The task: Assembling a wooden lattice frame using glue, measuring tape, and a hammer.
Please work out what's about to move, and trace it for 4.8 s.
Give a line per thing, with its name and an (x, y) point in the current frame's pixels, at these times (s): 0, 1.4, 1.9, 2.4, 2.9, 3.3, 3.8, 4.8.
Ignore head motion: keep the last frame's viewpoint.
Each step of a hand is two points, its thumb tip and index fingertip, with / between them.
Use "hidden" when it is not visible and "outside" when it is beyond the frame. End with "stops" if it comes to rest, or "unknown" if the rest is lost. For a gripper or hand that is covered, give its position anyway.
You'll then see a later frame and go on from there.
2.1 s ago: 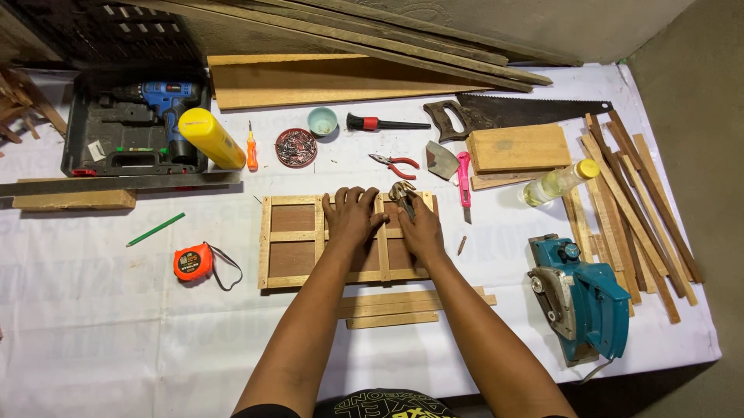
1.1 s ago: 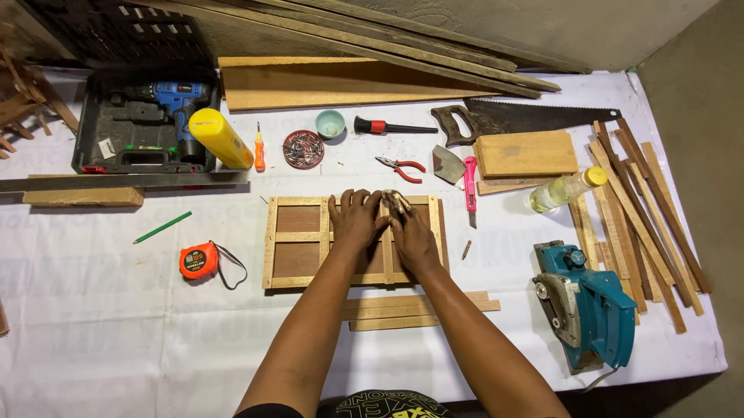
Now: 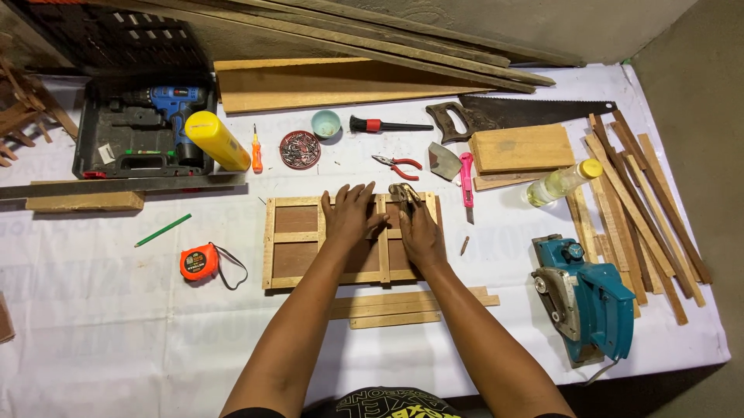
claw hammer with black handle: (406, 202) (350, 220) (360, 243) stops
left hand: (386, 217)/(373, 182) (316, 201)/(313, 195) (281, 149)/(277, 140) (279, 138)/(275, 134) (271, 133)/(269, 135) (275, 132)/(274, 128) (345, 162)/(340, 166) (372, 203)/(371, 190)
right hand: (403, 212)/(409, 200) (345, 235)/(338, 211) (302, 164)/(303, 157) (284, 137)/(287, 133) (281, 132)/(283, 130) (290, 132)/(292, 133) (347, 168)/(349, 159) (381, 189)/(381, 185)

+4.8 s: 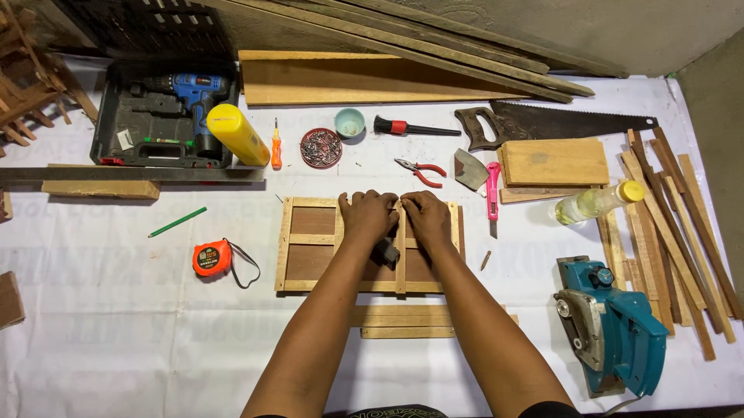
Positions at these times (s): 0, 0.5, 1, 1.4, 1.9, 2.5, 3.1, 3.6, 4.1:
claw hammer with black handle: (386, 250) (386, 250) (386, 250) (386, 250) (366, 217) (429, 212) (423, 211) (423, 211) (414, 213)
left hand: (394, 215)/(394, 200) (395, 215)/(393, 201) (394, 216)/(393, 203) (391, 214)/(388, 195) (332, 191)/(333, 179) (404, 220)/(397, 198) stops
right hand: (404, 201)/(405, 197) (402, 202)/(402, 199) (401, 203)/(402, 199) (401, 210)/(402, 197) (360, 247)/(364, 223) (430, 229)/(429, 228) (424, 222)/(422, 226) (415, 225)/(422, 216) (411, 232)/(420, 220)

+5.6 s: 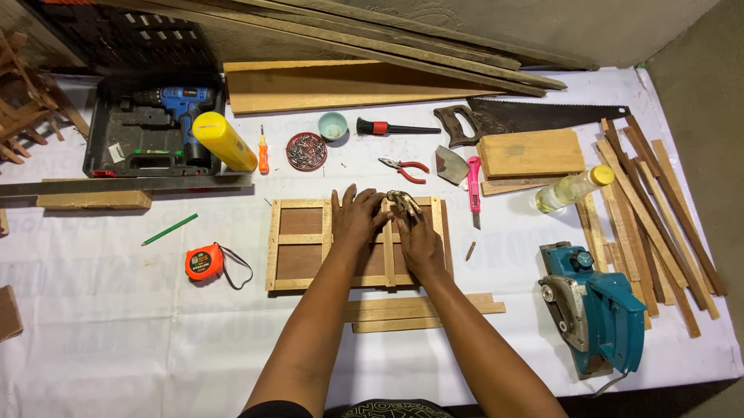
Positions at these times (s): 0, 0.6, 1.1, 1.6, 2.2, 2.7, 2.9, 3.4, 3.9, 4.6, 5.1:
claw hammer with black handle: (405, 209) (404, 207) (405, 214) (417, 214) (496, 253) (505, 258) stops
left hand: (393, 215)/(383, 195) (393, 214)/(383, 195) (394, 221)/(378, 196) (418, 229)/(412, 203) (492, 263)/(495, 242) (397, 279)/(392, 273) (390, 298)/(385, 287) (387, 291)/(383, 280) (385, 287)/(384, 279) stops
right hand: (400, 220)/(403, 208) (396, 220)/(403, 207) (402, 232)/(412, 209) (422, 237)/(431, 212) (503, 273)/(515, 254) (406, 294)/(406, 273) (398, 297)/(396, 282) (397, 287)/(397, 275) stops

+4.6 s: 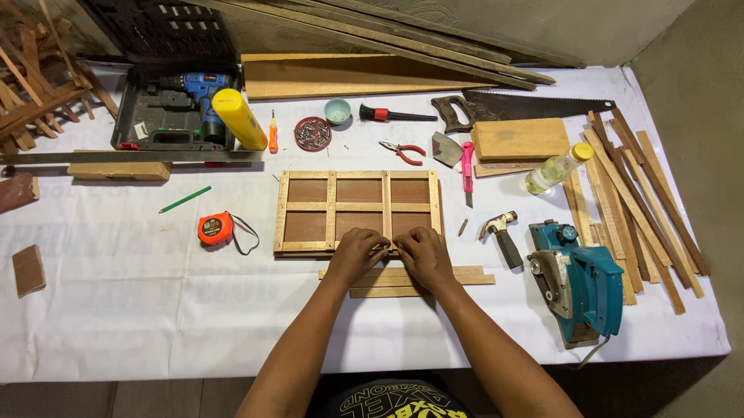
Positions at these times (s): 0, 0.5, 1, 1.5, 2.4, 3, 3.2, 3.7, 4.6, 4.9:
left hand: (387, 251)/(385, 242) (385, 250)/(385, 243) (385, 250)/(384, 243) (389, 251)/(384, 240) (290, 150)/(287, 141) (294, 132)/(292, 123) (295, 132)/(292, 122) (288, 118)/(289, 116) (345, 166)/(344, 166) (380, 212)/(377, 210)
right hand: (398, 250)/(397, 238) (398, 251)/(396, 241) (397, 251)/(397, 241) (398, 248)/(399, 239) (298, 156)/(298, 146) (298, 128)/(298, 121) (298, 130)/(298, 125) (297, 121)/(299, 118) (350, 162)/(350, 157) (383, 213)/(384, 206)

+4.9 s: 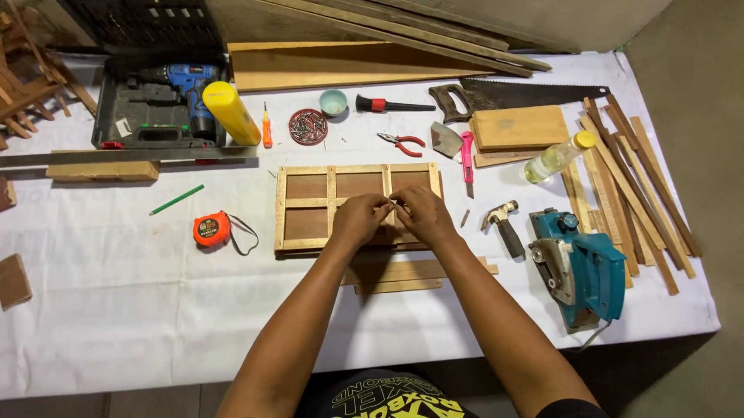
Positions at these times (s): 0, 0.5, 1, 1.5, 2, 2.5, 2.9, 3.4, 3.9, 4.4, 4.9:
claw hammer with black handle: (506, 228) (506, 228) (506, 228) (506, 228) (506, 228) (506, 228) (506, 228) (506, 228) (503, 226) (492, 218) (418, 221)
left hand: (392, 207)/(388, 204) (389, 250)/(387, 234) (391, 246)/(387, 235) (392, 244)/(388, 234) (393, 244)/(389, 233) (393, 245)/(388, 236) (391, 247)/(387, 235) (425, 245)/(421, 222) (507, 241)/(508, 222) (504, 233)/(505, 212) (405, 235)/(398, 208)
right hand: (396, 207)/(396, 200) (405, 237)/(407, 232) (397, 237)/(397, 232) (396, 235)/(397, 231) (395, 236)/(398, 232) (394, 239)/(398, 235) (395, 241)/(397, 235) (430, 237)/(434, 224) (514, 234)/(522, 221) (506, 232)/(513, 213) (420, 230)/(427, 215)

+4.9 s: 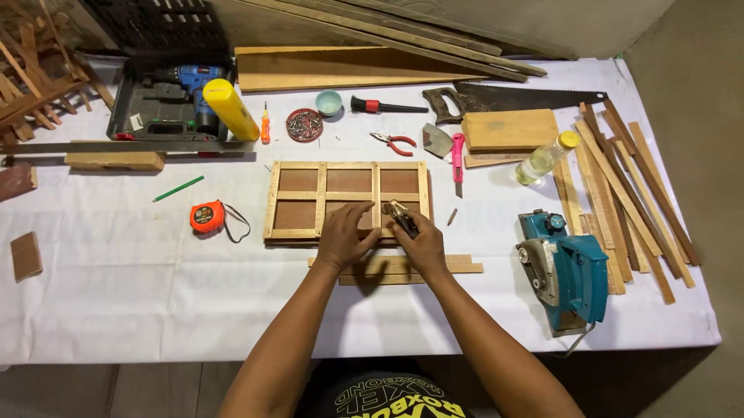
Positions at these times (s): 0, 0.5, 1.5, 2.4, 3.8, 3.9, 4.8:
claw hammer with black handle: (402, 219) (389, 233) (398, 233) (397, 237) (393, 236) stops
left hand: (379, 229)/(372, 202) (372, 238)/(368, 227) (374, 240)/(370, 228) (373, 235)/(374, 226) (373, 238)/(372, 220) stops
right hand: (395, 225)/(403, 211) (387, 241)/(393, 230) (392, 242)/(396, 229) (392, 244)/(400, 244) (387, 246)/(393, 231) (385, 246)/(393, 237) (386, 244)/(390, 231)

